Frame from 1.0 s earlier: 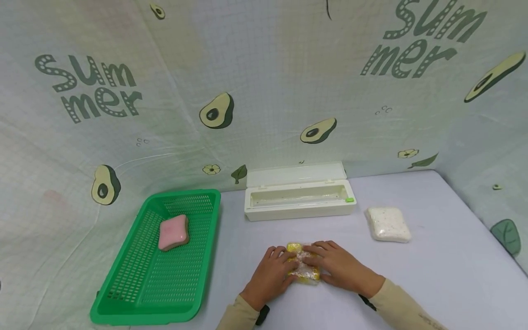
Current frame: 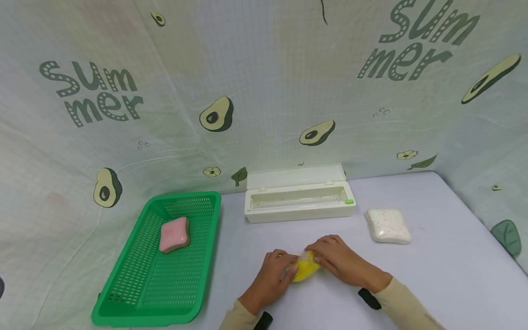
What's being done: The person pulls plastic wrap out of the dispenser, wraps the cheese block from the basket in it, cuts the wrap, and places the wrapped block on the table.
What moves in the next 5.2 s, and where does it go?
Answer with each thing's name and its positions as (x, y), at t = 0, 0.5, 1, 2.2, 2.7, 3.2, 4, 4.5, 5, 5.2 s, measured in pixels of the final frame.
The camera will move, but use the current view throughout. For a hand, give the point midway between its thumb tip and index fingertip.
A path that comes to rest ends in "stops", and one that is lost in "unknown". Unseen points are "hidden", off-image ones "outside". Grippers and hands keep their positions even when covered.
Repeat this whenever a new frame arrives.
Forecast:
yellow cheese block in plastic wrap: (305, 266) (307, 264) (309, 261) (378, 271) (404, 269) stops
left hand: (302, 269) (291, 259) (295, 266) (366, 278) (390, 275) (383, 269) (283, 216) (267, 207) stops
right hand: (312, 259) (309, 253) (319, 267) (393, 278) (421, 276) (420, 272) (349, 229) (331, 205) (327, 207) (326, 206)

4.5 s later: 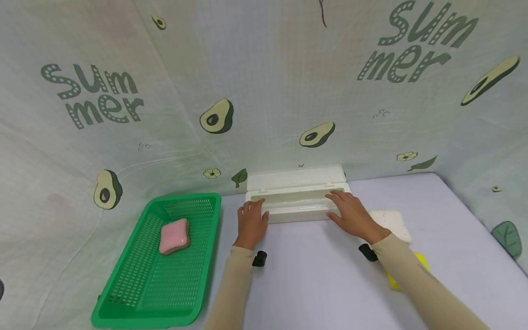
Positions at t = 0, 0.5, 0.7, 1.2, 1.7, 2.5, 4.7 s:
right hand: (331, 206) (328, 208) (326, 208) (325, 211) (319, 210) (319, 215) unknown

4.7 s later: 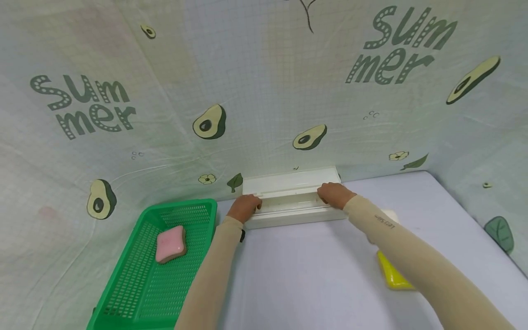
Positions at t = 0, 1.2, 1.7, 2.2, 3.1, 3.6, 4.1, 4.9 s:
left hand: (258, 210) (256, 213) (255, 207) (253, 213) (254, 220) (252, 215) (251, 211) (246, 208)

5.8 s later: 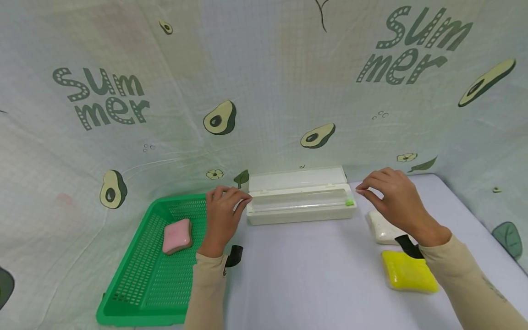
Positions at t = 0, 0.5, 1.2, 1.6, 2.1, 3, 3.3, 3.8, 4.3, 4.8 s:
clear plastic wrap sheet: (302, 197) (302, 196) (303, 193) (303, 192) (304, 190) (306, 188) (306, 187) (307, 184) (309, 193) (315, 244)
left hand: (250, 200) (248, 198) (244, 193) (242, 191) (240, 188) (236, 183) (235, 181) (231, 176) (232, 193) (245, 281)
right hand: (366, 194) (369, 190) (374, 184) (377, 181) (382, 177) (390, 172) (393, 169) (398, 162) (410, 180) (412, 278)

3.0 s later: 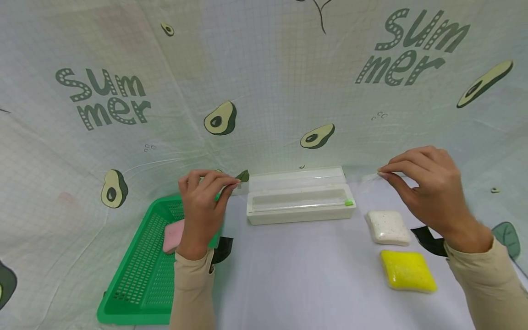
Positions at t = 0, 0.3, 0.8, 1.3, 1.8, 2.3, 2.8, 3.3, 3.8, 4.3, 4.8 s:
clear plastic wrap sheet: (305, 188) (305, 186) (307, 184) (308, 193) (314, 243) (313, 269) (313, 268) (310, 269) stops
left hand: (237, 183) (235, 181) (231, 176) (232, 192) (245, 279) outside outside (260, 311) (193, 236) unknown
right hand: (389, 172) (392, 169) (396, 162) (407, 179) (409, 277) outside outside outside outside stops

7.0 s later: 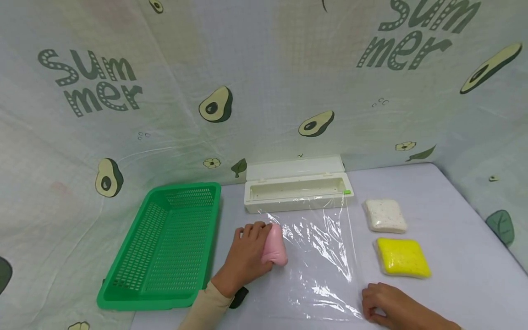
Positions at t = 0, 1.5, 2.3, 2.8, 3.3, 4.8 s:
pink cheese block: (272, 245) (307, 275) (304, 272) (304, 272) (304, 272) (302, 263)
clear plastic wrap sheet: (305, 259) (306, 259) (305, 258) (303, 248) (302, 246) (302, 243)
left hand: (272, 245) (306, 283) (264, 313) (262, 296) (265, 285) (295, 281)
right hand: (373, 327) (371, 329) (371, 328) (366, 293) (358, 278) (316, 280)

